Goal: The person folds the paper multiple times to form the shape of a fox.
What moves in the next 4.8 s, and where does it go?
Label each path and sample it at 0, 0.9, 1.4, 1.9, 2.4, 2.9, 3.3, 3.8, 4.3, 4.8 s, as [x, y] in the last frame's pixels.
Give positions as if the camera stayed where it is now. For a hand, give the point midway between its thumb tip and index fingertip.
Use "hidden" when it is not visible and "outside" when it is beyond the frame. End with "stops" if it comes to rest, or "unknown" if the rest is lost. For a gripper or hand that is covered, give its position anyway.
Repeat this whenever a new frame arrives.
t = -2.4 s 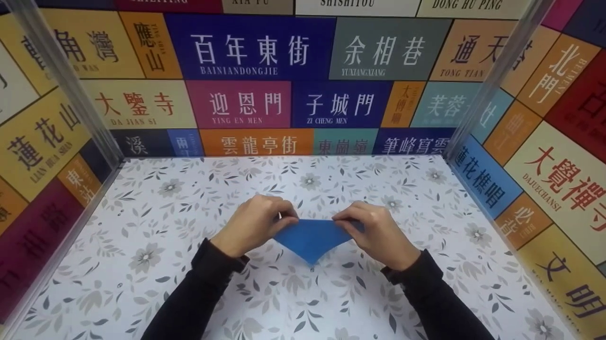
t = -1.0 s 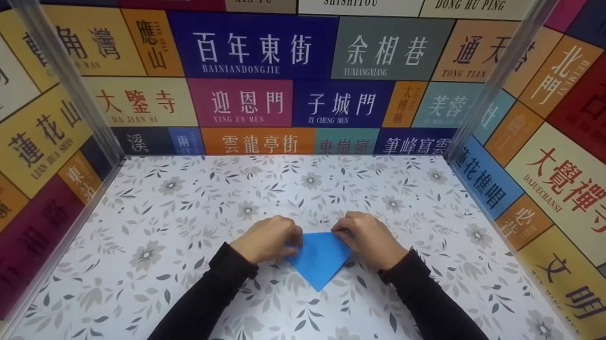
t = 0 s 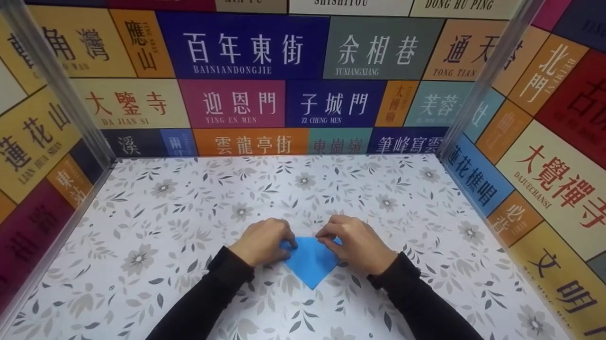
blue origami paper: [312, 258] [307, 249] [305, 249] stops
right hand: [326, 236] [314, 260] [313, 270] [316, 275] [318, 274] [317, 270] [316, 264] [316, 261] [318, 256] [318, 251]

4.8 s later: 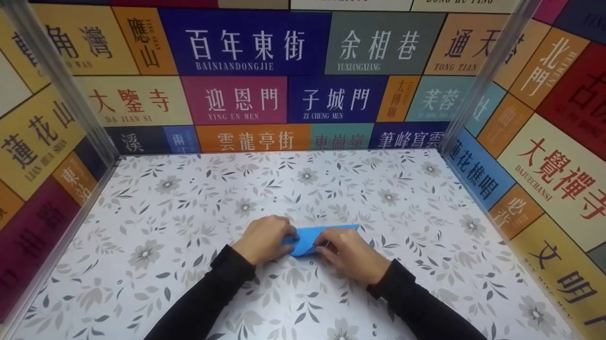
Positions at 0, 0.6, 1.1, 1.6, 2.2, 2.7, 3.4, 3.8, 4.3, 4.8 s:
right hand: [322, 244] [320, 235] [319, 229] stops

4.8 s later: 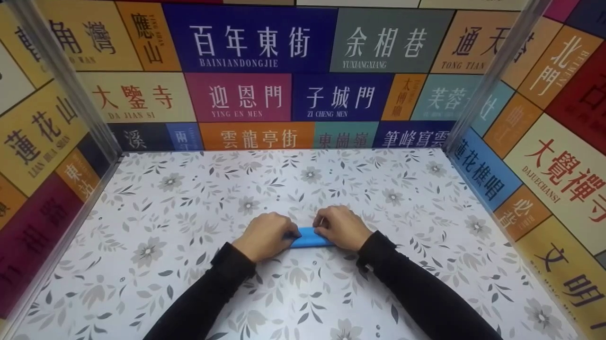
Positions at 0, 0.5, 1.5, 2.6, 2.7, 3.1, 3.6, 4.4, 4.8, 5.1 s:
left hand: [304, 233] [303, 233] [305, 230] [317, 237] [317, 239] [317, 241] [316, 242] [305, 241] stops

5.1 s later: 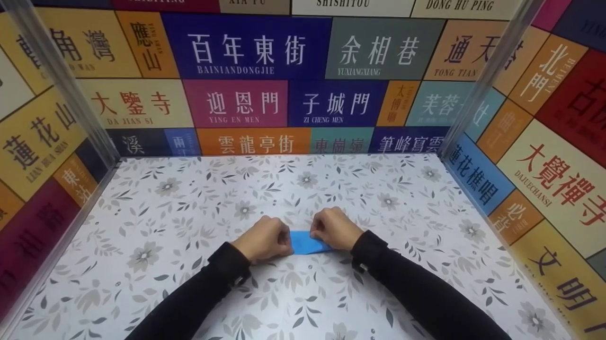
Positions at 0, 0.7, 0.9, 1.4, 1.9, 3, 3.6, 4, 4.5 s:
left hand: [296, 245] [289, 246] [289, 246] [299, 245] [307, 245] stops
right hand: [317, 229] [317, 230] [317, 230] [318, 229] [319, 229] [319, 229] [317, 243] stops

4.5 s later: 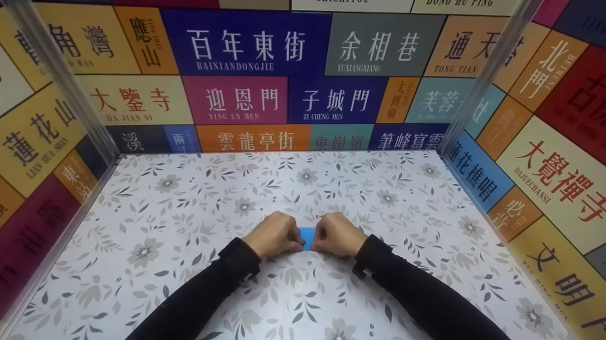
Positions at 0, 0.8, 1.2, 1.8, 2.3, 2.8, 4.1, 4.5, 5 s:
right hand: [320, 242] [327, 241] [330, 242] [336, 243] [346, 241] [346, 242] [353, 227] [351, 222] [350, 223]

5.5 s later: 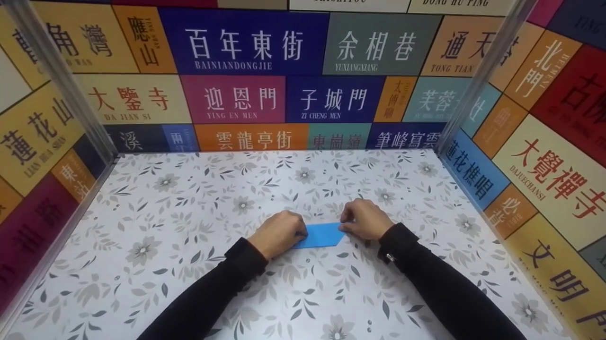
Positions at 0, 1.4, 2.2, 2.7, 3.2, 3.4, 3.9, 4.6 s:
right hand: [347, 220] [350, 217] [333, 238] [328, 249] [325, 254] [324, 255] [323, 256] [325, 243]

